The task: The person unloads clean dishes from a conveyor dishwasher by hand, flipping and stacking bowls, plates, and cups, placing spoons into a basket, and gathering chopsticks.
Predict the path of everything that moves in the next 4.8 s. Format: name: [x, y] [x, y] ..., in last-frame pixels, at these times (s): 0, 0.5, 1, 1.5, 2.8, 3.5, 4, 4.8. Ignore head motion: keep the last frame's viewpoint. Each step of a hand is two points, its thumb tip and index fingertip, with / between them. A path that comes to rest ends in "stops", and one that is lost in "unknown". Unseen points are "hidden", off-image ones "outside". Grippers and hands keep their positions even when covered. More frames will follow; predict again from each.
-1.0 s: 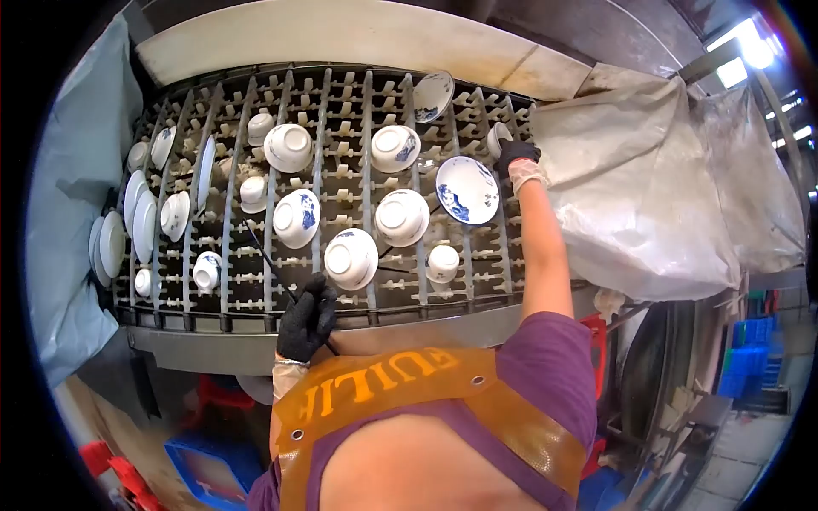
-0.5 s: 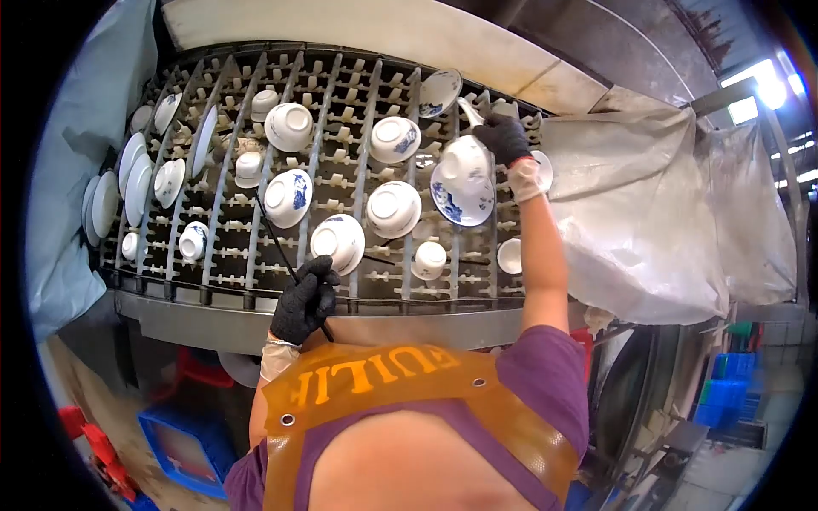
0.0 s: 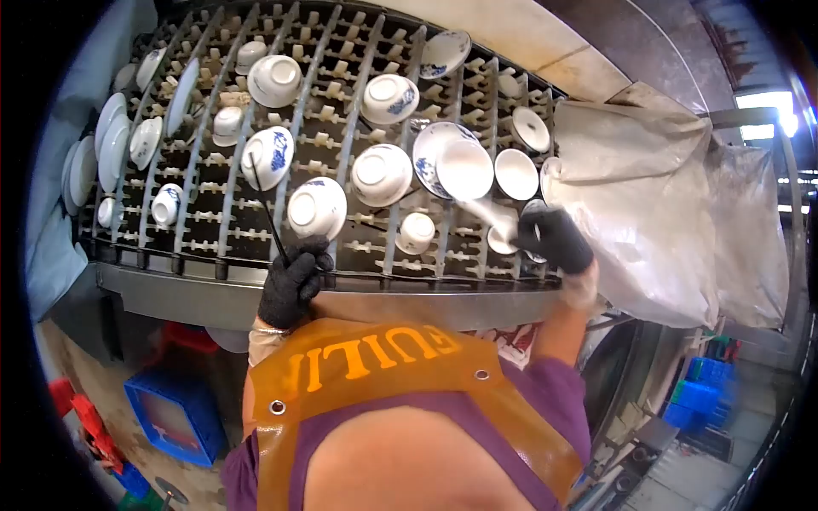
black chopsticks: [275, 234] [446, 204] [431, 173] hidden [340, 238] [401, 257] [454, 230] [415, 272]
blue-rimmed patterned plate: [437, 156] [437, 156] [470, 153] [467, 113] [438, 125] stops
blue-patterned bowl: [529, 128] [529, 128] [535, 114] [512, 116] [479, 107] stops
small white cup: [502, 239] [502, 239] [502, 239] [502, 239] [503, 249] [506, 256] stops
blue-patterned plate: hidden hidden hidden hidden [567, 170] [567, 170] [567, 170] [552, 154]
left hand: [311, 257]/[321, 243] [424, 196]/[438, 192] [430, 165]/[431, 165] [460, 133]/[451, 130] [356, 237]/[368, 229] [400, 233]/[411, 231] [467, 240]/[475, 236] [404, 255]/[417, 273]
right hand: [516, 242]/[519, 233] [499, 230]/[510, 202] [514, 106]/[522, 92] [523, 114]/[517, 114] [514, 275]/[509, 264] [515, 135]/[516, 127] [525, 157]/[522, 151] [568, 146]/[572, 138]

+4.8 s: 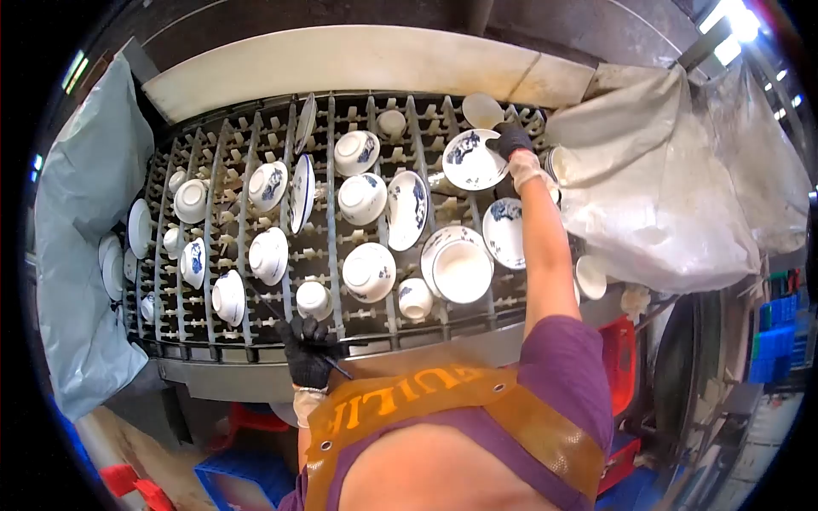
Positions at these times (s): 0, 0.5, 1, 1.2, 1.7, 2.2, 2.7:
black chopsticks: [299, 335] [312, 321] [339, 323] [348, 319] [364, 323] [387, 322] [442, 310]
blue-patterned plate: [474, 160] [438, 141] stops
blue-patterned plate: [507, 233] [507, 233] [507, 233] [507, 233] [511, 243] [478, 176] [478, 170]
white plate with blue motif: [452, 255] [452, 255] [452, 255] [452, 255] [452, 255] [452, 255] [477, 233]
white ceramic bowl: [461, 271] [461, 271] [461, 271] [461, 271] [461, 271] [461, 271] [476, 300]
small white bowl: [547, 188] [547, 188] [533, 179] [526, 183] [492, 165] stops
left hand: [283, 321]/[302, 336] [303, 324]/[324, 330] [320, 313]/[343, 318] [331, 311]/[358, 320] [357, 313]/[377, 320] [383, 311]/[405, 319] [471, 313]/[467, 300]
right hand: [487, 143]/[493, 131] [472, 113]/[474, 107] [514, 195]/[522, 164] [509, 175]/[506, 163] [499, 215]/[497, 201] [470, 212]/[471, 199] [493, 207]/[490, 194]

